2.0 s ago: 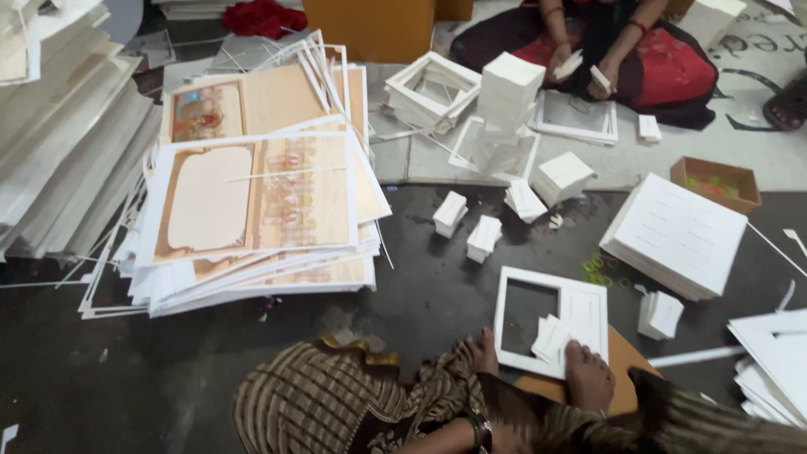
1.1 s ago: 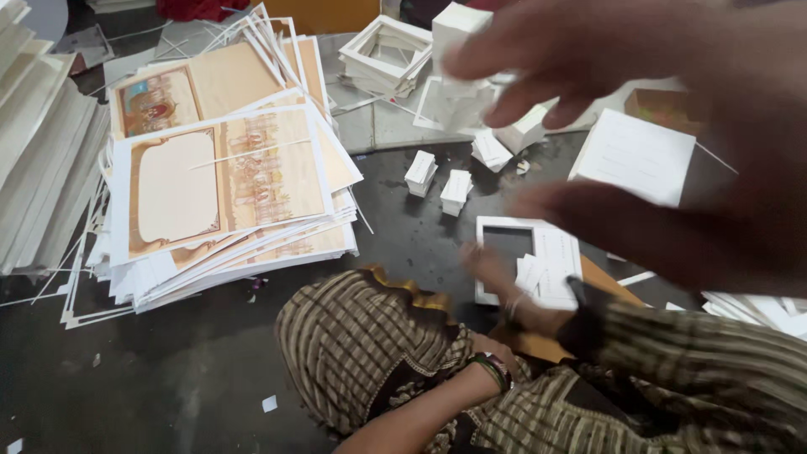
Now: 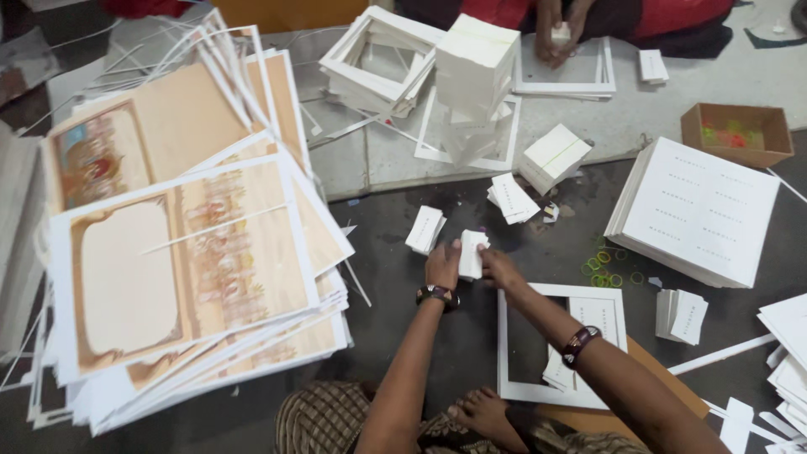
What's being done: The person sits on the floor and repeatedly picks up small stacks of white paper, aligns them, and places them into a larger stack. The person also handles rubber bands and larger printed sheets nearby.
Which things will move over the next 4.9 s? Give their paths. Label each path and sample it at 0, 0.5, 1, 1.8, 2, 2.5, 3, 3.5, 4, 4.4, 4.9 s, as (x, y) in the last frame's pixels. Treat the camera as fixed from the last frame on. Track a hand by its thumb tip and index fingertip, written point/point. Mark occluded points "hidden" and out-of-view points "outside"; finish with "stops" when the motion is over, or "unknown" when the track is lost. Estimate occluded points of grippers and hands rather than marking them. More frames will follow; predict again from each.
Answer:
stack of small white cards: (472, 255) (467, 268) (438, 297) (438, 297) (438, 297) (440, 298) (434, 296) (432, 311) (446, 303) (451, 315) (448, 314)
left hand: (460, 235)/(455, 243) (463, 249)/(467, 264) (416, 269)/(414, 274) (423, 231)/(421, 218) (428, 226)/(421, 213) (435, 290)/(426, 274) (426, 275)/(436, 276) (412, 304)/(431, 293) (404, 303)/(404, 286) (441, 295)/(427, 273) (436, 292)/(420, 272)
right hand: (470, 235)/(467, 247) (466, 253)/(458, 264) (444, 264)/(442, 266) (429, 227)/(423, 217) (431, 224)/(430, 213) (439, 280)/(442, 269) (431, 286)/(429, 289) (424, 315)/(433, 295) (460, 333)/(441, 271) (453, 339)/(436, 281) (449, 336)/(433, 282)

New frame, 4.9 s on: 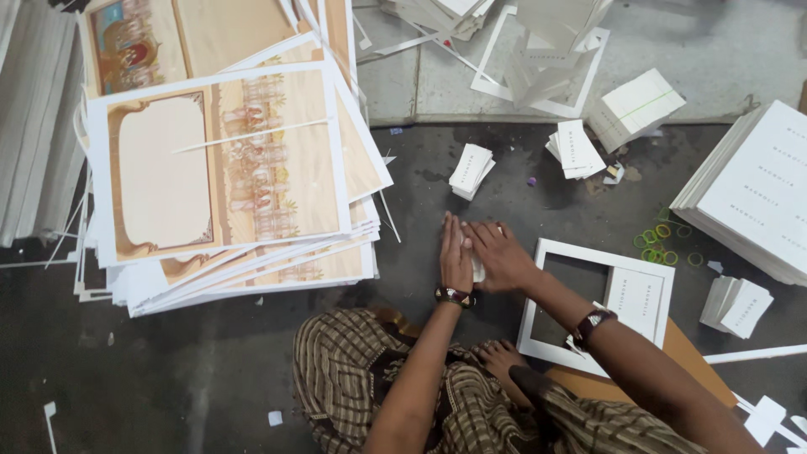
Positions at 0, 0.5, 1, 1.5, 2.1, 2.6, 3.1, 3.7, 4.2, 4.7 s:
left hand: (468, 237)/(454, 215) (472, 245)/(454, 222) (467, 245)/(451, 221) (458, 248)/(448, 220) (442, 241)/(448, 221) (474, 297)/(455, 234) (472, 289)/(467, 235) (475, 287)/(469, 238) (471, 290)/(467, 236) (469, 286)/(465, 229)
right hand: (473, 283)/(466, 227) (469, 288)/(464, 231) (498, 264)/(515, 221) (488, 265)/(500, 224) (482, 289)/(469, 229) (482, 287)/(472, 227) (474, 206)/(498, 187) (463, 167)/(505, 139) (506, 164)/(506, 164) (494, 197)/(491, 174)

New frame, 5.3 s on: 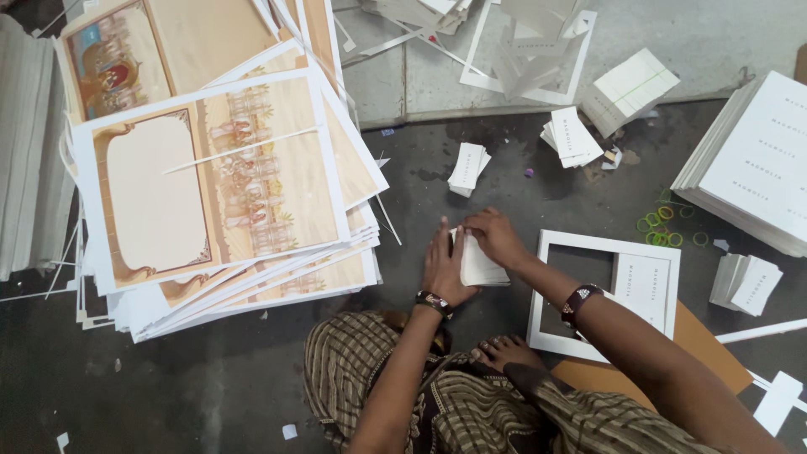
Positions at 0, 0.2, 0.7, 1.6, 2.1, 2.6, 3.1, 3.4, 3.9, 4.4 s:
stack of small white cards: (480, 260) (477, 258) (482, 254) (478, 252) (477, 255) (479, 256) (466, 254) (459, 257) (488, 272) (479, 265)
left hand: (480, 288)/(454, 224) (481, 289)/(456, 223) (483, 291)/(456, 227) (485, 289)/(442, 222) (486, 292)/(442, 228) (487, 289)/(452, 231) (469, 293)/(431, 234) (463, 295)/(445, 261) (494, 305)/(491, 268) (471, 293)/(487, 270)
right hand: (469, 229)/(460, 220) (475, 245)/(470, 215) (496, 255)/(499, 213) (491, 260)/(499, 212) (488, 262)/(499, 216) (480, 269)/(490, 217) (473, 289)/(462, 220) (459, 284)/(470, 219) (491, 295)/(501, 238) (628, 223)/(634, 221)

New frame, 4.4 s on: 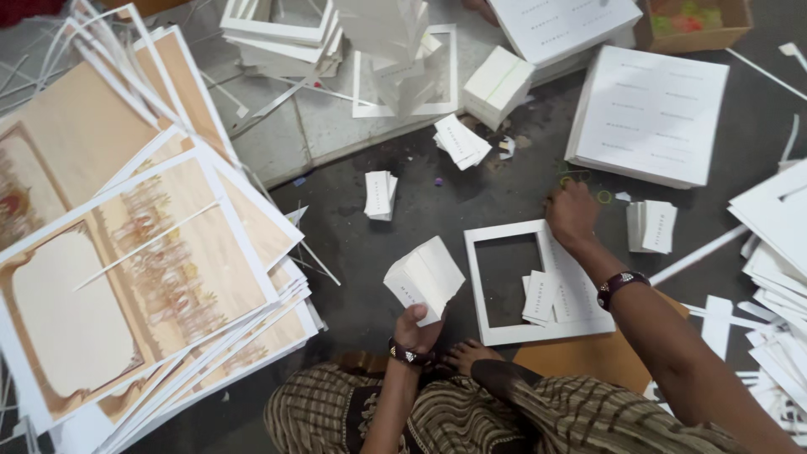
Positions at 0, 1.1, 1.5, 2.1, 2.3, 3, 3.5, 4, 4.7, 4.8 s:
stack of small white cards: (424, 279) (390, 291) (392, 296) (398, 291) (400, 293) (411, 270) (396, 230) (335, 126) (334, 134) (334, 134)
green rubber band: hidden hidden hidden hidden hidden (445, 267) (410, 230) (339, 122) (340, 130) (340, 130)
left hand: (423, 308)/(435, 280) (379, 323)/(399, 277) (382, 326)/(399, 282) (383, 321)/(407, 275) (385, 330)/(411, 281) (432, 302)/(389, 248) (420, 253)/(367, 219) (366, 148)/(305, 133) (389, 131)/(365, 124) (436, 143)/(440, 154)
right hand: (548, 198)/(552, 194) (453, 215)/(455, 209) (458, 215)/(452, 209) (439, 269)/(434, 262) (453, 265)/(445, 257) (471, 321)/(466, 316) (476, 237)/(467, 234) (532, 244)/(524, 246) (472, 146)/(483, 139) (452, 138)/(461, 126)

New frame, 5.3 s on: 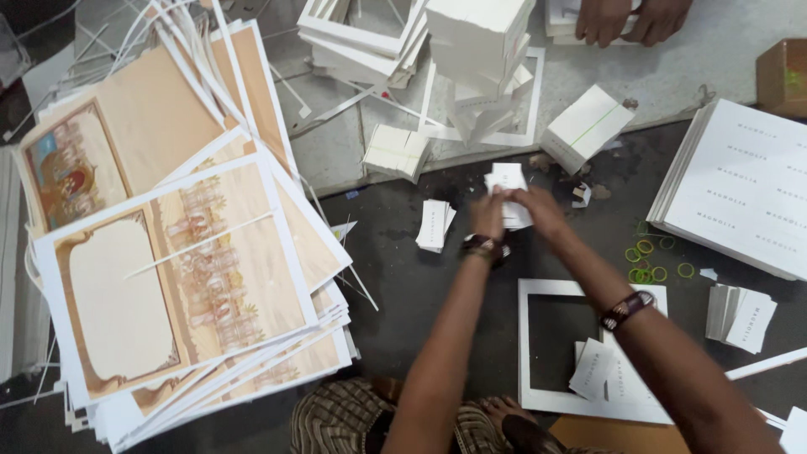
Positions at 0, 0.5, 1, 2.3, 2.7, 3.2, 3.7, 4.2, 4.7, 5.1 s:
stack of small white cards: (508, 195) (434, 215) (436, 218) (461, 307) (460, 311) (459, 309) (466, 314) stops
left hand: (502, 171)/(514, 184) (431, 191)/(442, 199) (429, 196)/(444, 197) (455, 293)/(438, 267) (467, 297)/(443, 272) (455, 290)/(440, 266) (453, 297)/(439, 273) stops
right hand: (505, 185)/(498, 191) (431, 206)/(435, 212) (436, 205)/(427, 202) (467, 340)/(455, 275) (472, 332)/(454, 274) (469, 331)/(451, 273) (467, 296)/(455, 258) (464, 252)/(453, 234) (469, 246)/(470, 239) (471, 245)/(470, 233)

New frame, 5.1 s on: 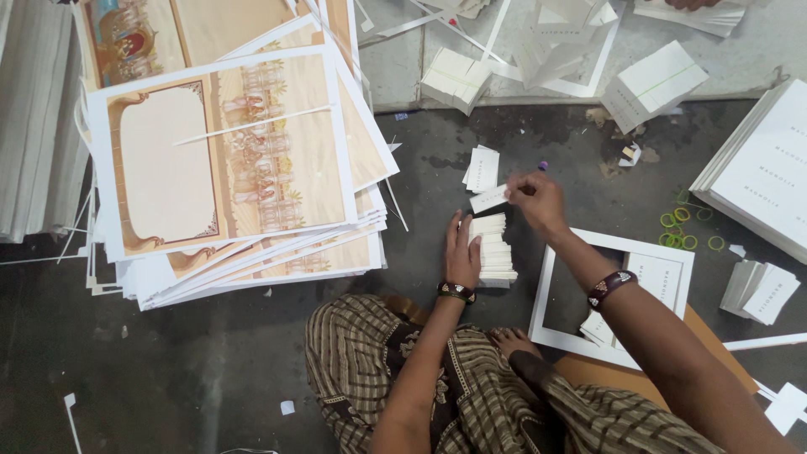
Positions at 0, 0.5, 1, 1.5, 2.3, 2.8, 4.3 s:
single white card: (489, 198) (481, 215) hidden hidden hidden hidden hidden
left hand: (476, 238)/(469, 215) (476, 237)/(458, 212) (477, 239)/(473, 216) (466, 248)/(462, 221) (475, 245)/(464, 220) (468, 250)/(454, 220) (493, 242)/(463, 214)
right hand: (505, 192)/(505, 180) (497, 208)/(487, 203) (491, 289)/(485, 218) (493, 286)/(476, 223) (496, 270)/(503, 215) (498, 257)/(507, 214) (483, 281)/(483, 220)

